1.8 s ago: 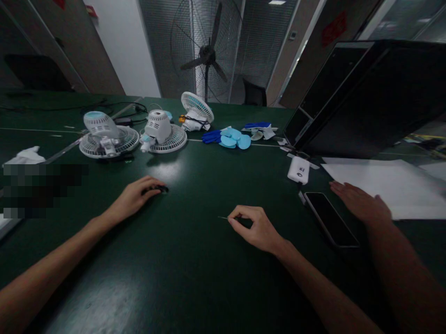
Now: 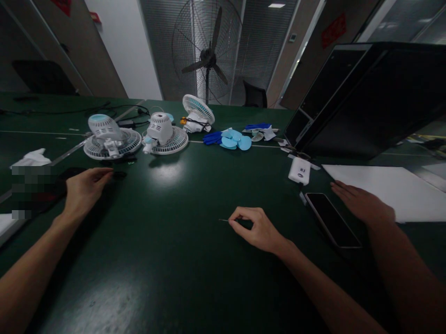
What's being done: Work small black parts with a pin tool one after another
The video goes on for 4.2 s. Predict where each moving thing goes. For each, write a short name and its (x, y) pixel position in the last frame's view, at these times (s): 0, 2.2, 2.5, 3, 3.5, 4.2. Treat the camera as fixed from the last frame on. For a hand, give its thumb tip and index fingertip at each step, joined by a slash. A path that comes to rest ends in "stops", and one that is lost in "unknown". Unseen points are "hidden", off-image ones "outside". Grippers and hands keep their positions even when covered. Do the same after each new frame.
small black plastic part: (119, 174) (119, 174) (119, 174) (119, 174) (153, 189) (218, 218)
right hand: (232, 223)/(231, 226) (232, 224)/(231, 226) (233, 224)/(231, 226) (232, 224)/(231, 226) (232, 224)/(231, 227) (241, 221)/(239, 224)

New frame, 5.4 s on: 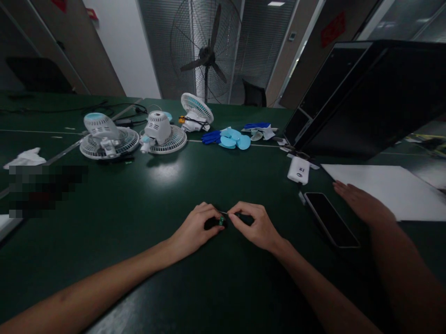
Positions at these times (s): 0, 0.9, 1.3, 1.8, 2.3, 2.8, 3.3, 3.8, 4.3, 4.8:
small black plastic part: (216, 222) (215, 223) (214, 225) (217, 223) (125, 173) (111, 176) stops
left hand: (223, 228)/(224, 225) (221, 228)/(225, 224) (221, 230)/(225, 225) (216, 229)/(222, 225) (128, 179)/(125, 173) (99, 185)/(102, 179) (91, 177)/(93, 168) unknown
right hand: (231, 217)/(228, 220) (235, 224)/(233, 227) (231, 226)/(228, 228) (233, 220)/(231, 223) stops

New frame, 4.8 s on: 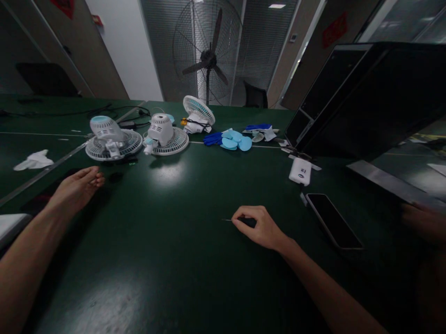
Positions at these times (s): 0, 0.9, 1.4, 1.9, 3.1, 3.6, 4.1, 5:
small black plastic part: (116, 177) (116, 177) (116, 177) (116, 177) (116, 177) (116, 177) (115, 178) (214, 218)
left hand: (100, 174)/(102, 171) (105, 173)/(101, 168) (109, 175)/(104, 169) (114, 176)/(109, 172) (115, 176)/(110, 175) (117, 179)/(114, 176) (115, 176)/(112, 175) (216, 217)/(220, 217)

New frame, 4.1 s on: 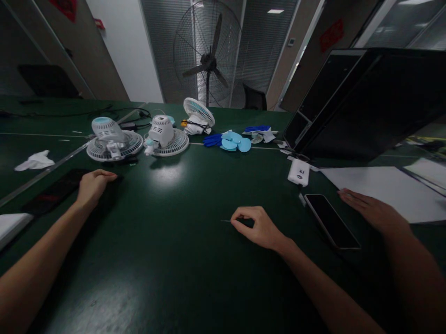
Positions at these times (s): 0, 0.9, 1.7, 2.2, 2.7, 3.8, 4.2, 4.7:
thin pin tool with dark handle: (240, 222) (240, 222) (237, 222) (230, 221) (240, 218) stops
small black plastic part: (116, 178) (213, 217) (213, 220) (210, 221) (191, 214) (133, 177) stops
left hand: (116, 177)/(113, 176) (216, 217)/(220, 216) (219, 227)/(221, 222) (220, 226)/(219, 224) (185, 216)/(194, 213) (123, 179)/(118, 178) (119, 176)/(117, 171) (121, 175)/(118, 172)
right hand: (234, 223)/(232, 225) (235, 223)/(232, 225) (231, 223)/(228, 224) (223, 220)/(220, 222) (234, 217)/(232, 219) stops

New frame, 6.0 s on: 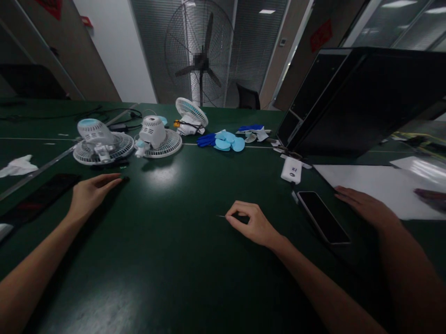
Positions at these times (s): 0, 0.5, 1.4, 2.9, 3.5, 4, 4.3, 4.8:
thin pin tool with dark handle: (236, 218) (235, 218) (236, 221) (230, 223) (226, 222) (235, 215) stops
small black plastic part: (124, 179) (141, 184) (210, 219) (208, 220) (207, 221) (196, 225) (142, 183) (128, 180)
left hand: (122, 182)/(119, 177) (142, 189)/(143, 184) (216, 226)/(218, 220) (215, 226)/(217, 221) (216, 226)/(216, 222) (195, 230)/(202, 226) (144, 187)/(147, 182) (120, 179)/(123, 175)
right hand: (229, 218)/(228, 220) (229, 218)/(227, 221) (231, 222)/(228, 225) (227, 225)/(223, 225) (221, 223)/(219, 225) (230, 215)/(227, 218) stops

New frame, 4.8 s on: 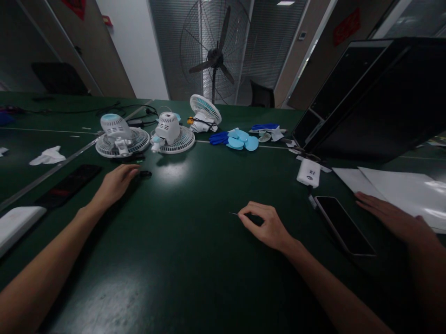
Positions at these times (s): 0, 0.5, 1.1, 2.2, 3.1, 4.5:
thin pin tool with dark handle: (248, 217) (248, 217) (248, 218) (248, 218) (247, 218) (240, 225)
small black plastic part: (145, 173) (145, 173) (145, 173) (145, 173) (147, 175) (216, 221)
left hand: (138, 172)/(139, 168) (141, 183)/(139, 182) (137, 172)/(135, 168) (145, 173)/(145, 170) (149, 175)/(147, 172) (223, 228)/(226, 222)
right hand: (243, 217)/(239, 219) (242, 217)/(239, 219) (242, 218)/(239, 220) (242, 218)/(239, 220) (242, 218)/(239, 220) (235, 225)/(232, 226)

